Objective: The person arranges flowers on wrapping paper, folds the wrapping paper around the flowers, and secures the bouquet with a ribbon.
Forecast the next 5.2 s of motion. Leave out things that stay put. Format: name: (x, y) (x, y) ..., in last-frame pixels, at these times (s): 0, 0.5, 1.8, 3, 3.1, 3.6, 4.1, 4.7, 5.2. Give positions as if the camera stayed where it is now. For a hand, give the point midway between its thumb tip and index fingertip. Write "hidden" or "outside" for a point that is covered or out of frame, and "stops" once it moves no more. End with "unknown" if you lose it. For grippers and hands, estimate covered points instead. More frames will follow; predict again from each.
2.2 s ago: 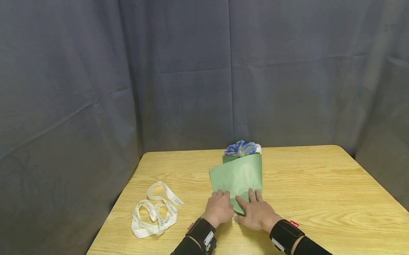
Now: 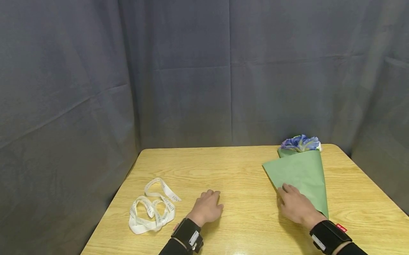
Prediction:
white printed ribbon: (152, 209) (152, 209) (152, 209) (187, 210) (196, 212) (213, 211) (210, 206) (215, 206) (219, 212)
left hand: (221, 194) (221, 193) (202, 184) (194, 194) (206, 193) (226, 190) (220, 189) (205, 191) (230, 187)
right hand: (275, 191) (275, 196) (259, 184) (238, 196) (231, 196) (226, 195) (242, 189) (279, 197) (230, 189)

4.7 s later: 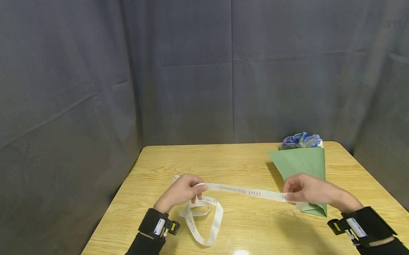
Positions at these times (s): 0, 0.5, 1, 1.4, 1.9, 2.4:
white printed ribbon: (216, 203) (220, 209) (222, 183) (233, 208) (231, 211) (251, 221)
left hand: (207, 188) (231, 184) (196, 175) (196, 172) (230, 187) (231, 194)
right hand: (279, 194) (231, 187) (282, 194) (281, 206) (229, 192) (241, 193)

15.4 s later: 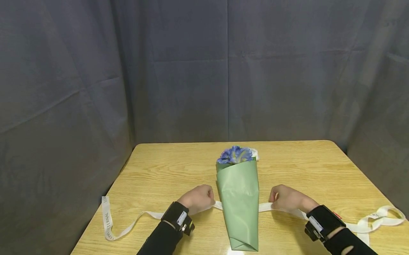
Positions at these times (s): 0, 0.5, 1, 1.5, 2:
white printed ribbon: (264, 207) (264, 199) stops
left hand: (213, 198) (198, 191) (182, 186) (171, 193) (199, 175)
right hand: (269, 201) (283, 193) (304, 194) (304, 188) (289, 181)

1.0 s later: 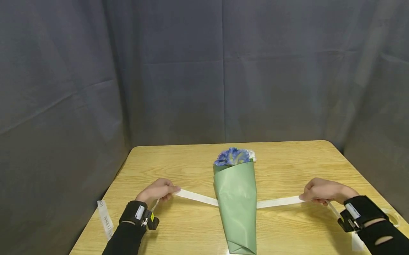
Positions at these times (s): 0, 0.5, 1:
left hand: (179, 189) (168, 196) (195, 178)
right hand: (302, 195) (301, 189) (286, 183)

